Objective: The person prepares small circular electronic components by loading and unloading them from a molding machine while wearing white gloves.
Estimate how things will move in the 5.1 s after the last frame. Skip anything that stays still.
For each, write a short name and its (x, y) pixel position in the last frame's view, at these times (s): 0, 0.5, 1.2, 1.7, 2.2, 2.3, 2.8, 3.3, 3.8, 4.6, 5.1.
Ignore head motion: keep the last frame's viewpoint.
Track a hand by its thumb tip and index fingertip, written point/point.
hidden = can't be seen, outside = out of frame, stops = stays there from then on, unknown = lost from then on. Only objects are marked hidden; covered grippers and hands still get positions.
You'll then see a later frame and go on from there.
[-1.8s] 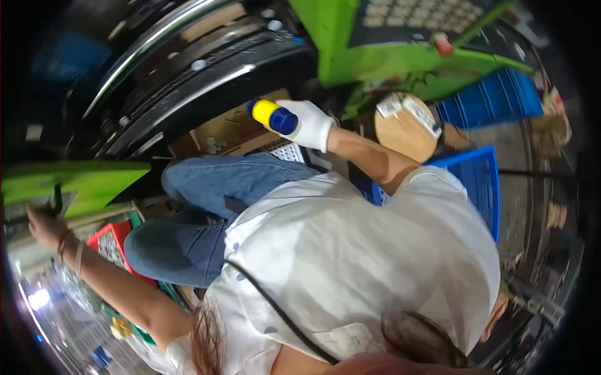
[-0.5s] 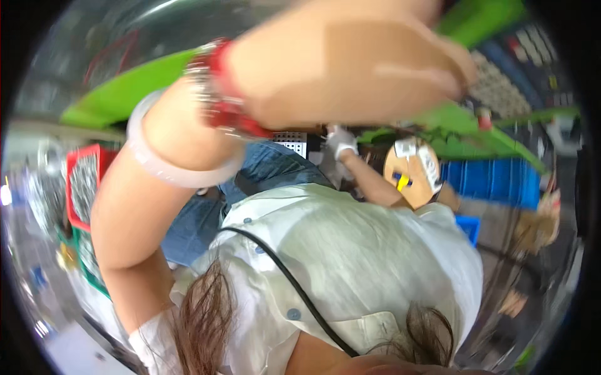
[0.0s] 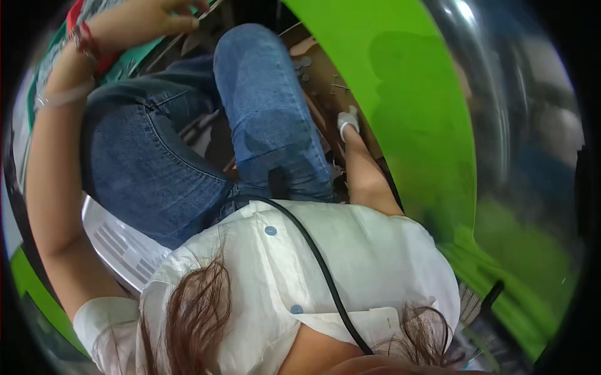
thin grey plastic sprue: (338, 84) (338, 84) (339, 88) (338, 92) (312, 88) (325, 87) (328, 82) (362, 253) hidden hidden hidden
handful of large grey discs: (302, 66) (302, 66) (302, 66) (302, 66) (302, 66) (302, 66) (302, 66) (302, 66) (302, 66) (317, 81) (320, 83)
left hand: (204, 17)/(218, 5) outside outside outside outside outside outside outside (179, 16)/(191, 11) (181, 50)/(194, 34) (184, 41)/(199, 26)
right hand: (345, 117)/(350, 115) (361, 105)/(355, 109) (349, 98)/(346, 99) (348, 104)/(345, 105) (322, 102)/(318, 102) (333, 99)/(330, 99) (353, 104)/(352, 100) (349, 269)/(350, 266) (332, 157)/(332, 150) (324, 80)/(335, 81) (315, 76)/(322, 76)

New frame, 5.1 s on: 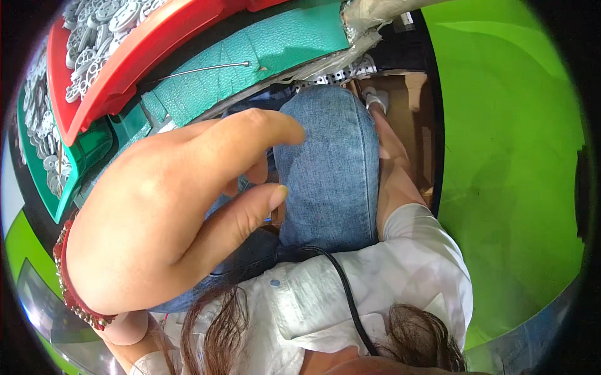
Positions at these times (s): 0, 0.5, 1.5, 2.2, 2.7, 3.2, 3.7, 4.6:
handful of large grey discs: (372, 95) (377, 109) (191, 245) hidden hidden hidden hidden hidden
handful of small grey round parts: (380, 137) (380, 137) (380, 137) (380, 137) (380, 137) (380, 137) (367, 102) (372, 104)
left hand: (263, 200)/(286, 145) (261, 177)/(277, 123) (172, 255)/(174, 252) (152, 242)/(140, 237) (87, 285)/(74, 260) (89, 284)/(75, 260) (95, 296)/(82, 272) (94, 292)/(84, 271)
right hand: (372, 92)/(379, 93) (368, 153)/(390, 137) (384, 304)/(385, 252) (418, 182)/(408, 178) (384, 178)/(388, 181) (384, 148)/(383, 148) (361, 95)/(371, 99) (364, 100)/(374, 94)

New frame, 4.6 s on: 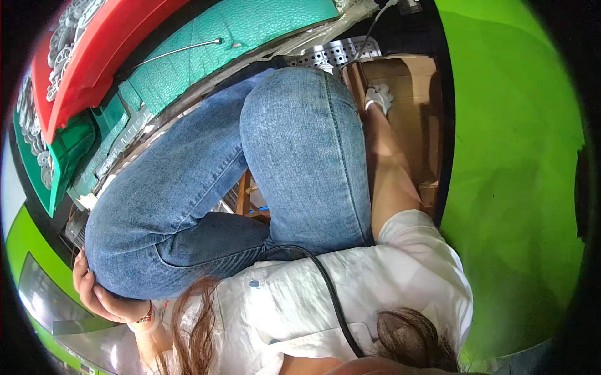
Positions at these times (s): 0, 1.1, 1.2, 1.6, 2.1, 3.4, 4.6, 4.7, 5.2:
handful of small grey round parts: (378, 94) (377, 100) (376, 98) (380, 97) (413, 131) (373, 108) (400, 101) (401, 100) (419, 121)
empty clear plastic bag: (158, 247) (158, 247) (158, 247) (158, 247) (158, 247) (158, 247) (158, 247) (158, 247) (150, 213)
clear bag of small grey parts: (149, 203) (149, 203) (149, 203) (149, 203) (149, 203) (149, 203) (151, 202) (153, 212) (147, 222)
left hand: (98, 294)/(87, 274) (98, 293)/(88, 273) (99, 293)/(89, 273) (97, 292)/(88, 271) (109, 310)/(101, 311) (157, 187)/(159, 180) (160, 204)/(157, 206) (153, 214)/(153, 212) (164, 207)/(160, 205)
right hand: (370, 90)/(380, 84) (377, 94)/(385, 104) (375, 91)/(386, 102) (374, 93)/(382, 95) (367, 200)/(393, 190) (241, 347)/(221, 308) (278, 243)/(270, 200) (280, 236)/(273, 193) (315, 231)/(313, 195)

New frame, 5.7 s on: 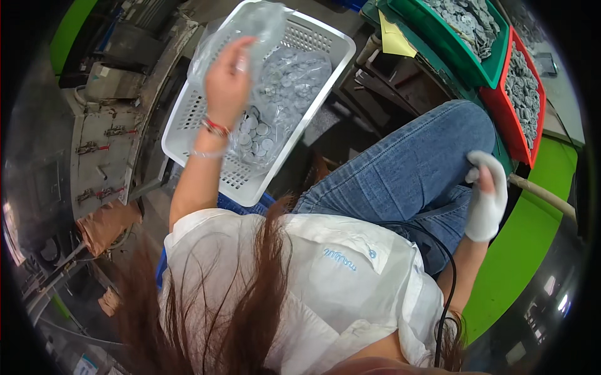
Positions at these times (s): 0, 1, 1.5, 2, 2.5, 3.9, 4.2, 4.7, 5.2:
empty clear plastic bag: (239, 42) (416, 198) (488, 248) (502, 325) (500, 337) (528, 324) (529, 301) (441, 206) (402, 180)
left hand: (245, 61)/(251, 44) (382, 124)/(393, 110) (324, 129)/(329, 120) (323, 150)/(325, 138) (341, 139)/(345, 128) (430, 128)/(439, 118) (459, 121)/(467, 112) (397, 151)/(404, 141) (330, 147)/(348, 126)
right hand: (492, 170)/(484, 154) (457, 227)/(458, 211) (461, 204)/(455, 190) (450, 199)/(446, 185) (448, 199)/(444, 185) (448, 204)/(445, 189) (451, 202)/(448, 188) (450, 202)/(450, 191) (468, 193)/(469, 184)

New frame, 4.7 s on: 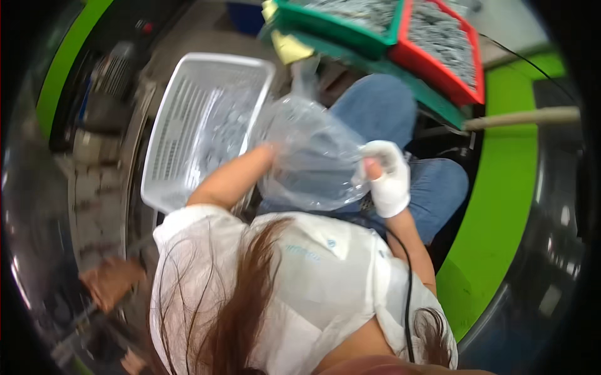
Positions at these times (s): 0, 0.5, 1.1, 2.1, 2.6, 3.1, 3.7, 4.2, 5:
empty clear plastic bag: (308, 155) (285, 149) (460, 115) (445, 113) (427, 122) (421, 118) (439, 125) (424, 121) (418, 128)
left hand: (324, 143)/(331, 133) (232, 150)/(241, 130) (228, 139)/(228, 136) (224, 109)/(218, 91) (239, 162)/(240, 145) (233, 175)/(229, 171) (231, 177)/(233, 175) (198, 115)/(204, 120) (249, 109)/(235, 86)
right hand: (365, 162)/(364, 153) (379, 145)/(379, 137) (520, 215)/(522, 202) (494, 183)/(505, 175) (485, 176)/(497, 169) (472, 185)/(485, 178) (484, 196)/(495, 195) (479, 188)/(487, 182) (494, 193)/(490, 185)

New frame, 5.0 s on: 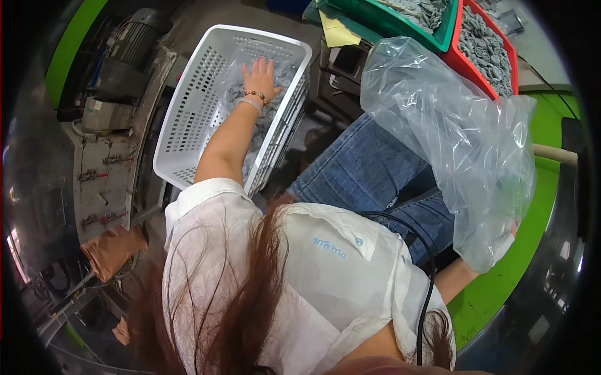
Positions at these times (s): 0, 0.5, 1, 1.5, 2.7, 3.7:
empty clear plastic bag: (455, 141) (448, 148) (457, 133) (467, 135) (466, 132) (395, 144)
clear bag of small grey parts: (258, 86) (257, 82) (262, 76) (266, 83) (259, 94) (246, 95)
left hand: (283, 86)/(271, 60) (279, 75)/(275, 77) (291, 79)/(289, 74) (258, 115)/(251, 109) (219, 112)/(210, 117) (343, 139)/(330, 78)
right hand: (513, 222)/(510, 213) (510, 221)/(513, 219) (516, 214)/(518, 210) (515, 221)/(513, 211) (513, 208)/(510, 200) (497, 167)/(492, 141)

